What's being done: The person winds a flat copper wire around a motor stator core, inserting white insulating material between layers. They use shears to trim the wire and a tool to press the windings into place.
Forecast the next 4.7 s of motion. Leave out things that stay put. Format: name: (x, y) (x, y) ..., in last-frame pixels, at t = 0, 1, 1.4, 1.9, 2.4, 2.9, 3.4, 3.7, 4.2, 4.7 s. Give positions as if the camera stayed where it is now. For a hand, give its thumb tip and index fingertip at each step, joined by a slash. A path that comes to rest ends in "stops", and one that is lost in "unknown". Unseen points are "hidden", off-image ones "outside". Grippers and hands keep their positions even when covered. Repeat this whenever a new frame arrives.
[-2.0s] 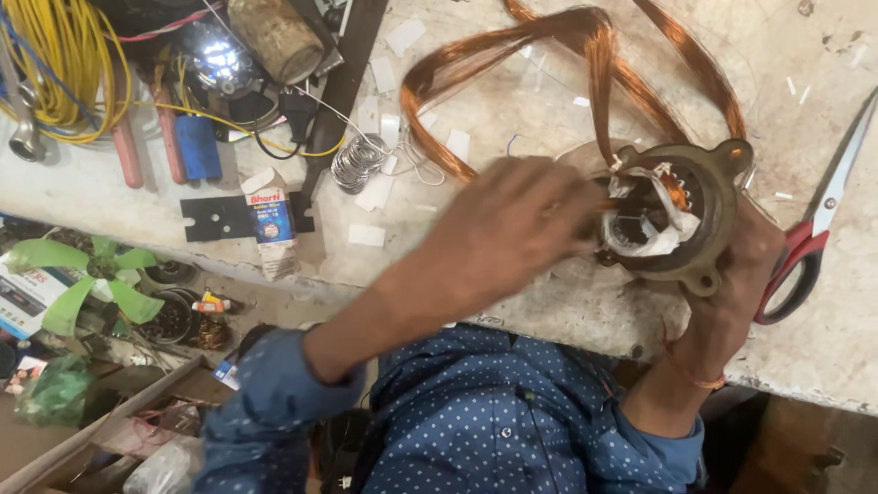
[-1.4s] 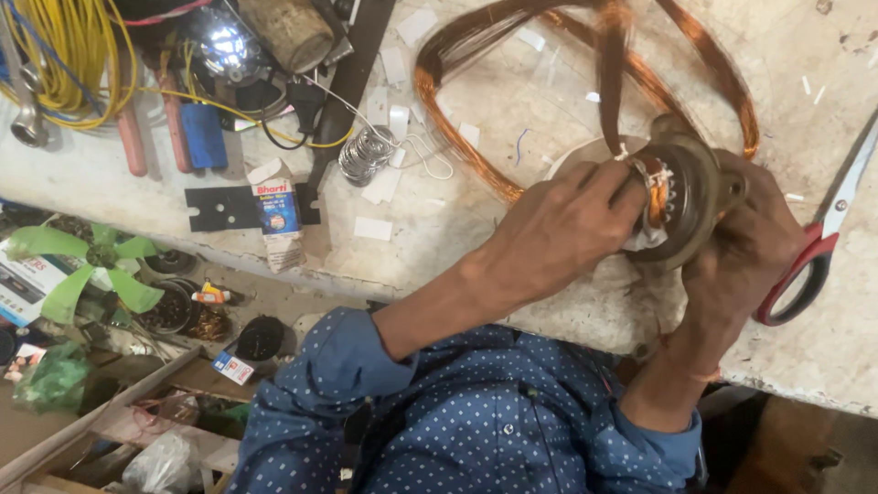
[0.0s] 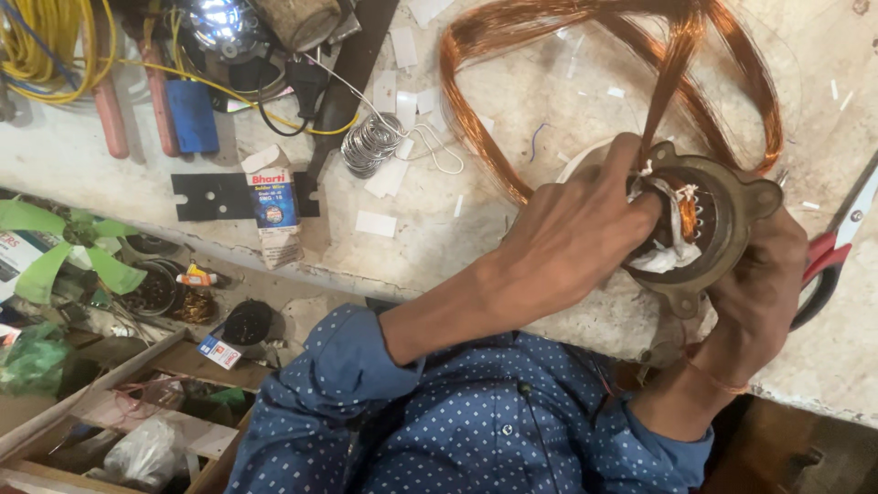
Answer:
metal motor stator housing: (690, 222) (683, 218) (676, 217) (681, 215) (681, 207) (672, 209) (673, 214) (690, 220) (679, 227) (683, 216)
copper wire coil tied with white string: (528, 19) (515, 7) (533, 4) (540, 6) outside outside (530, 1) (557, 1) (546, 10) outside
left hand: (617, 224)/(621, 208) (626, 209)/(627, 201) (633, 215)/(633, 203) (625, 217)/(618, 215) (633, 202)/(629, 195) (639, 195)/(629, 195) (603, 221)/(614, 207) (621, 243)/(626, 219) (615, 232)/(632, 204) (630, 227)/(631, 209)
right hand: (684, 241)/(706, 200) (667, 229)/(686, 183) (681, 228)/(699, 205) (683, 220)/(696, 211) (679, 224)/(694, 205) (670, 216)/(686, 201) (675, 224)/(694, 180) (695, 236)/(737, 214) (690, 240)/(728, 225) (678, 229)/(689, 195)

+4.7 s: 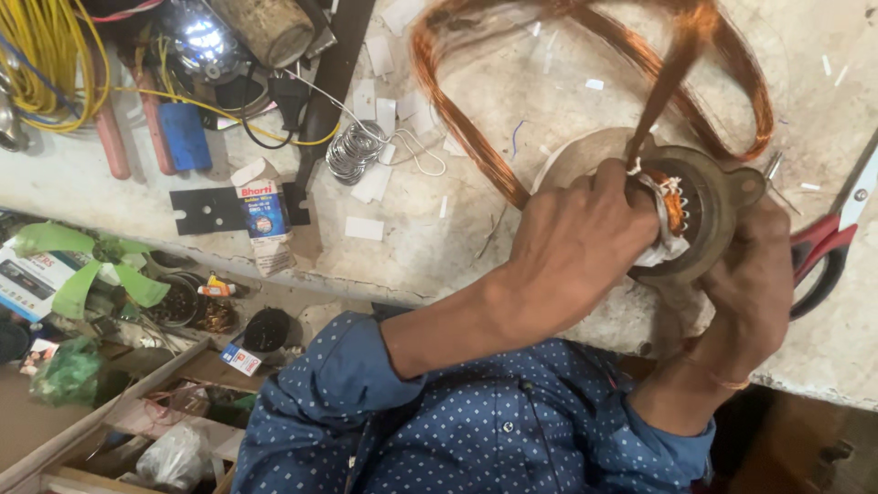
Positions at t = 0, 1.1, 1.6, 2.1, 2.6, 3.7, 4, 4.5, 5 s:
copper wire coil tied with white string: (508, 7) (510, 24) (530, 15) (538, 7) stops
small white insulating paper piece: hidden hidden hidden hidden hidden hidden (372, 91) (473, 151) (559, 189)
left hand: (622, 229)/(623, 210) (590, 237)/(593, 223) (610, 246)/(604, 234) (602, 227)/(627, 194) (419, 151)/(402, 109) (414, 122)/(410, 111) (370, 96)/(372, 79) (463, 162)/(485, 110) (566, 194)/(591, 175)
right hand: (678, 227)/(686, 192) (684, 245)/(690, 231) (700, 237)/(721, 179) (732, 218)/(735, 193) (762, 186)/(765, 171) (744, 180)/(755, 163) (744, 185)/(758, 163) (802, 245)/(859, 235) (773, 266)/(841, 240)

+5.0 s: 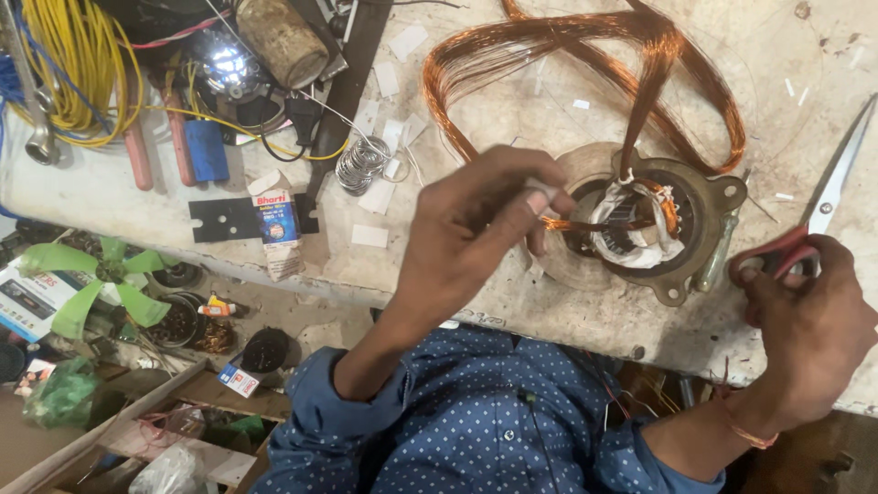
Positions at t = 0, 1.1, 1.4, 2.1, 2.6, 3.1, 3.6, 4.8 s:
copper wire coil tied with white string: (524, 36) (524, 36) (524, 36) (524, 36) (524, 36) (524, 36) (524, 36) (503, 48)
red-handled scissors: (819, 224) (541, 265) (509, 272) (540, 319) (828, 242) (832, 205) stops
small white insulating paper piece: (540, 189) (497, 189) (478, 192) (432, 193) (510, 196) (615, 254) (644, 261) hidden
left hand: (546, 194)/(568, 177) (506, 199)/(496, 166) (489, 201)/(480, 172) (434, 200)/(434, 175) (493, 215)/(504, 173) (589, 266)/(612, 243) (636, 269)/(657, 243) (583, 240)/(591, 224)
right hand: (748, 270)/(808, 244) (486, 366)/(501, 290) (470, 372)/(490, 292) (490, 352)/(518, 276) (782, 279)/(823, 263) (784, 280)/(808, 259) (648, 259)/(671, 245) (681, 227)/(684, 210)

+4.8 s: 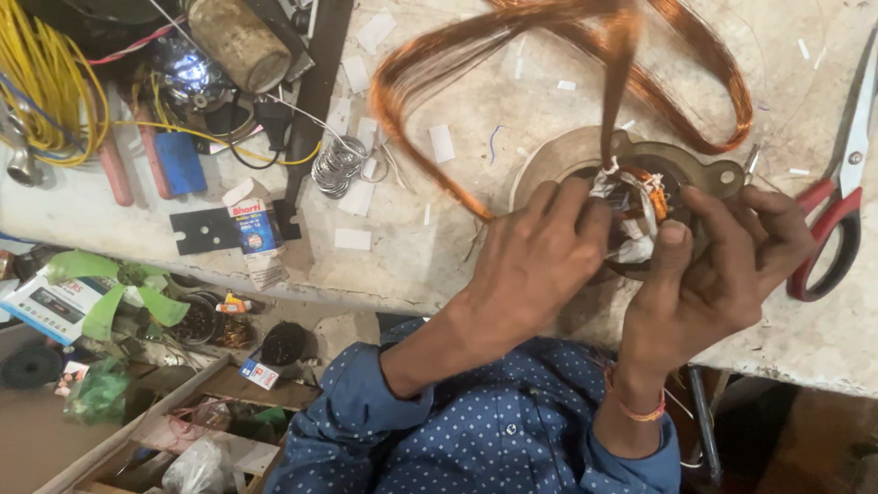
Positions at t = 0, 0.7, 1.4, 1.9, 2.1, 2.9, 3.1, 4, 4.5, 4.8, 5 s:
metal motor stator housing: (652, 206) (653, 205) (659, 205) (664, 202) (665, 201) (673, 196) (674, 197) (679, 196) (675, 196) (667, 200) (667, 199)
copper wire coil tied with white string: (477, 33) (479, 49) (487, 33) (495, 29) (503, 26) (498, 34) (499, 36) (507, 27) (519, 21) (503, 37) (492, 32)
left hand: (577, 232)/(585, 214) (601, 238)/(592, 220) (589, 219)/(606, 207) (592, 241)/(599, 223) (588, 240)/(597, 219) (586, 248)/(597, 222) (591, 243)/(597, 217) (615, 236)/(618, 214) (619, 216)/(637, 181) (591, 236)/(608, 210) (582, 246)/(601, 213)
right hand: (678, 217)/(683, 197) (672, 215)/(680, 198) (679, 220)/(680, 200) (679, 227)/(678, 205) (680, 219)/(677, 201) (689, 216)/(686, 195) (691, 215)/(688, 195) (699, 222)/(693, 201) (700, 217)/(696, 194) stops

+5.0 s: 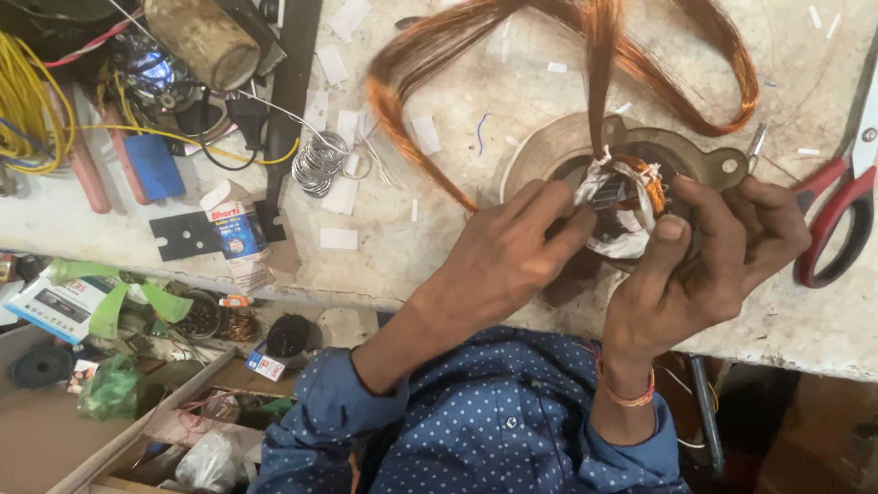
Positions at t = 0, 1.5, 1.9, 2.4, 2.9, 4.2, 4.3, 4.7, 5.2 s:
copper wire coil tied with white string: (456, 27) (473, 16) (482, 11) (483, 13) (486, 9) (488, 13) (488, 13) (488, 15) (481, 13)
green-handled screwdriver: (756, 148) hidden (751, 260) (838, 232) (768, 226) (769, 209) (769, 208) (771, 210) (834, 189)
left hand: (563, 243)/(580, 209) (569, 253)/(581, 207) (607, 263)/(587, 217) (610, 265)/(592, 214) (611, 265)/(595, 216) (614, 272)/(597, 221) (615, 273)/(597, 221) (617, 271)/(595, 222) (619, 272)/(589, 213)
right hand: (681, 207)/(676, 188) (743, 198)/(768, 167) (815, 234)/(775, 213) (854, 235)/(803, 223) (709, 221)/(722, 210) (685, 215)/(693, 204) (685, 214)/(689, 205) (695, 216)/(698, 206) (774, 202)/(757, 219)

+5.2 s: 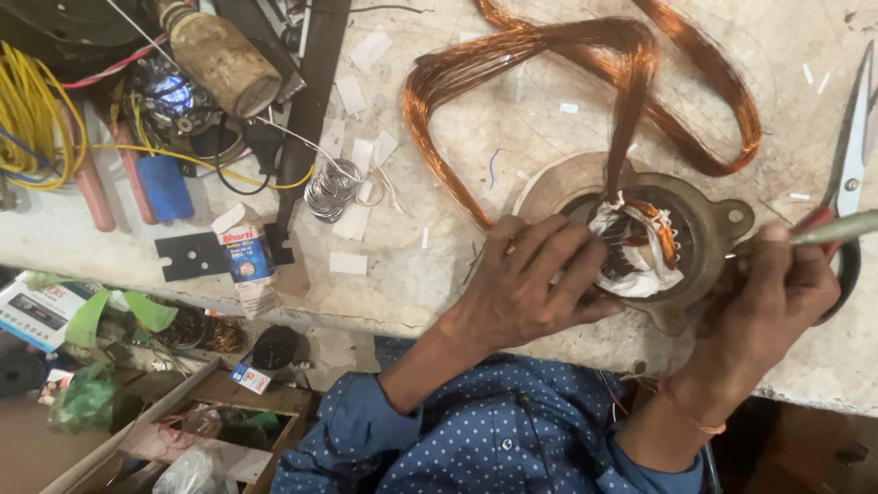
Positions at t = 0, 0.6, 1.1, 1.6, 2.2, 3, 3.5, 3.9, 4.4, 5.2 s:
metal motor stator housing: (653, 247) (648, 249) (649, 246) (638, 260) (654, 248) stops
copper wire coil tied with white string: (494, 52) (492, 56) (450, 94) (429, 162) (438, 311) (691, 368) (661, 388) (607, 372) (612, 377) (611, 409)
green-handled screwdriver: (820, 233) (761, 206) stops
left hand: (620, 305)/(592, 247) (554, 254)/(565, 231) (522, 291)/(482, 273) (443, 333)/(385, 326) outside/(508, 408) (534, 224)/(527, 154) (485, 159)/(489, 154) (494, 40)/(491, 28) (594, 291)/(675, 252) (618, 280)/(608, 280)
right hand: (765, 242)/(748, 256) (748, 264)/(724, 256) (682, 277)/(719, 232) (688, 258)/(706, 218) (803, 275)/(778, 240) (648, 377)/(597, 369) (596, 376)/(576, 379) (539, 377)/(534, 384) (543, 366)/(529, 377) (561, 418)/(528, 380)

